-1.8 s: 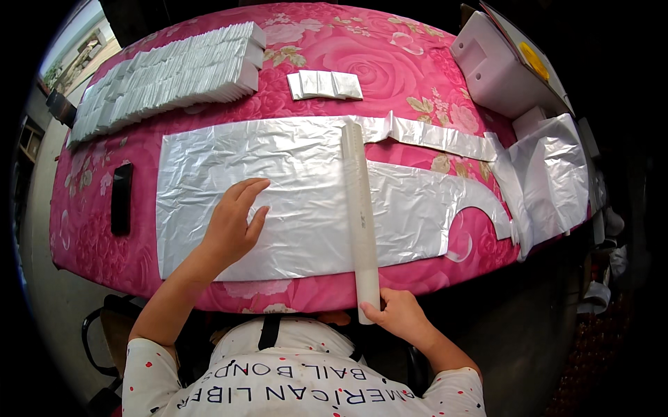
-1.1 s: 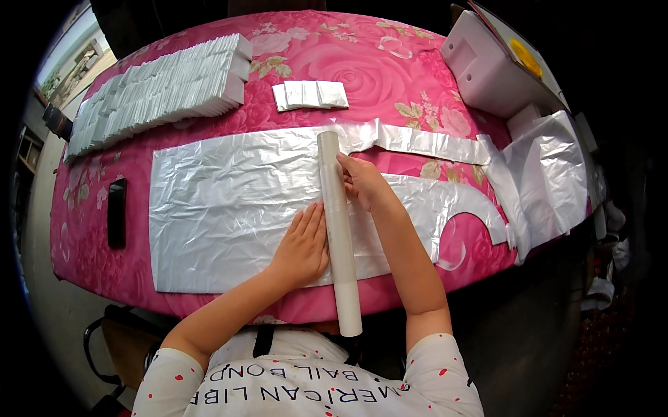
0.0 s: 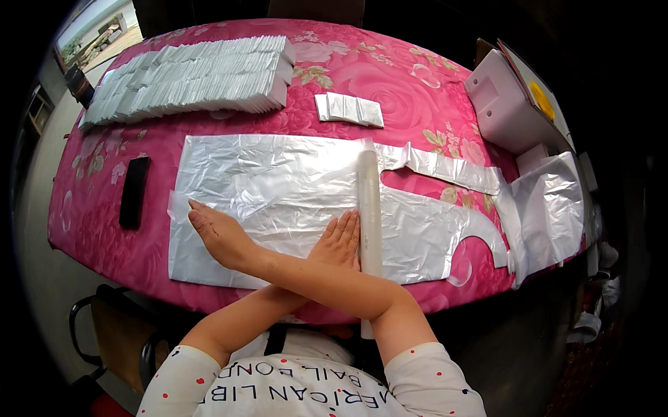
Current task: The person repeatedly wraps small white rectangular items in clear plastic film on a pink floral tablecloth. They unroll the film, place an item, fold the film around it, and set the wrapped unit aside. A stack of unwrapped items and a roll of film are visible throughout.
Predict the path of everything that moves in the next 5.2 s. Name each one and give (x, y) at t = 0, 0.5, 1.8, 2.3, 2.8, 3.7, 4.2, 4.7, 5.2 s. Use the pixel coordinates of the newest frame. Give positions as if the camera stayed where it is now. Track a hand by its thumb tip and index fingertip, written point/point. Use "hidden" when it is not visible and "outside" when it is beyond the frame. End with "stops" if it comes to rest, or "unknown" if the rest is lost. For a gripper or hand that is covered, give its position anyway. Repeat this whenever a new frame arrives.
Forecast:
white plastic tube: (369, 240) (369, 240) (229, 235) (187, 232) (209, 243) (254, 274) (251, 290) (265, 321) (288, 247)
thin translucent plastic bag: (277, 208) (271, 213) (228, 214) (199, 214) (228, 215) (265, 258) (294, 230) (339, 199) (302, 202)
left hand: (355, 257)/(357, 221) (333, 168)/(339, 163) (161, 293)/(169, 282) (206, 313)/(172, 279) (197, 341)/(238, 314) (222, 329)/(242, 325) (220, 341)/(235, 339) (210, 348)/(218, 334) (267, 280)/(267, 256)
right hand: (192, 214)/(191, 201) (408, 242)/(386, 218) (249, 244)/(238, 215) (176, 214)/(175, 179) (198, 195)/(207, 180) (319, 182)/(316, 183) (341, 169)/(342, 173) (395, 154)/(394, 155) (336, 161)/(337, 165)

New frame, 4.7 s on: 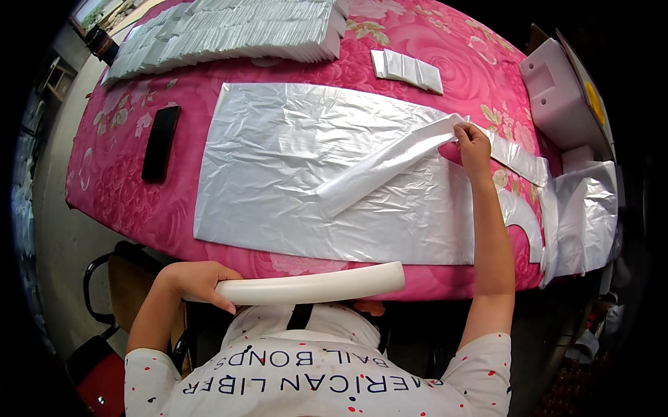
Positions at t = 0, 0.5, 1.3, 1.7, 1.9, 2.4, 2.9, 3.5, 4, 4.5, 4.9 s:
white plastic tube: (297, 289) (338, 210) (348, 207) (440, 149) (384, 201) (351, 144) (353, 132) stops
thin translucent plastic bag: (388, 164) (350, 162) (334, 183) (340, 182) (340, 189) (336, 201) (334, 208) (336, 210) (337, 177) (338, 182) (340, 183)
left hand: (234, 314)/(244, 298) (309, 245)/(313, 218) (345, 306)/(337, 249) (331, 297)/(344, 244) (327, 291)/(341, 246) (331, 286)/(349, 263) (314, 292)/(333, 275) (319, 269)/(329, 225) (342, 245)/(336, 194) (339, 230)/(336, 189) (322, 210)/(336, 186)
right hand: (456, 126)/(453, 127) (395, 123)/(395, 127) (347, 214)/(347, 189) (441, 170)/(450, 150) (390, 216)/(390, 188) (348, 149)/(339, 131) (356, 238)/(328, 223) (356, 243)/(340, 227) (346, 196)/(354, 212) (352, 212)/(353, 181) (360, 196)/(343, 178)

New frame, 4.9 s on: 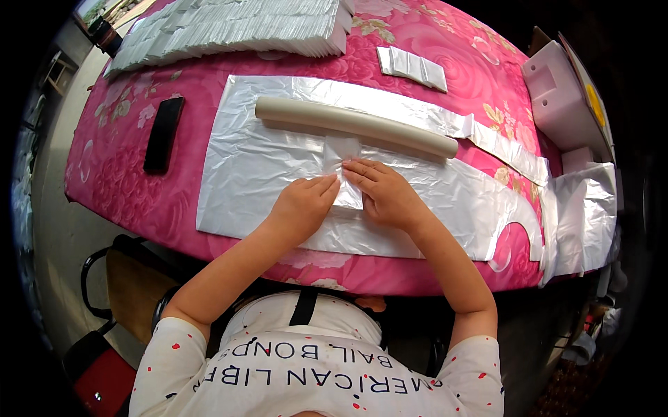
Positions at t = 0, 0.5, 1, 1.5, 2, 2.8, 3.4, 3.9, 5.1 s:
white plastic tube: (358, 125) (358, 125) (358, 125) (358, 125) (358, 125) (358, 125) (358, 125) (358, 125) (420, 203)
thin translucent plastic bag: (343, 177) (339, 196) (338, 181) (341, 183) (345, 182) (384, 120) (408, 82) (444, 78) (444, 78)
thin translucent plastic bag: (365, 172) (365, 172) (365, 172) (365, 172) (365, 172) (365, 172) (365, 172) (365, 172) (377, 181)
left hand: (325, 204)/(339, 180) (317, 231)/(328, 204) (323, 192)/(312, 156) (357, 215)/(344, 161) (363, 222)/(339, 158) (260, 288)/(267, 285) (279, 284)/(281, 263) (286, 277)/(291, 260) (428, 247)/(434, 208)
right hand: (363, 191)/(346, 172) (357, 218)/(350, 207) (350, 184)/(359, 201) (350, 180)/(361, 197) (369, 210)/(381, 201) (239, 295)/(227, 258) (422, 88)/(417, 88) (411, 114)/(413, 96) (525, 230)/(527, 225)

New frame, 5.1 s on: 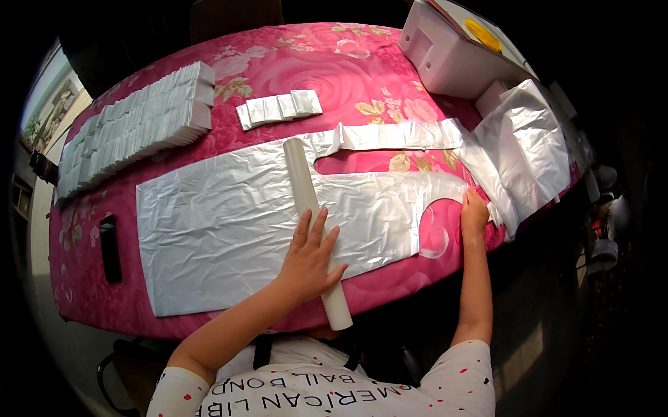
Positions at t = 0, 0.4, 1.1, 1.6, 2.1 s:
thin translucent plastic bag: (297, 221) (285, 222) (259, 227) stops
left hand: (344, 266)/(334, 230) (350, 271)/(340, 229) (179, 266)/(183, 266) (296, 234)/(292, 204) (307, 241)/(299, 207)
right hand: (465, 197)/(467, 190) (383, 231)/(393, 232) (331, 313)/(356, 308) (337, 316)/(356, 311) (314, 222)/(334, 234)

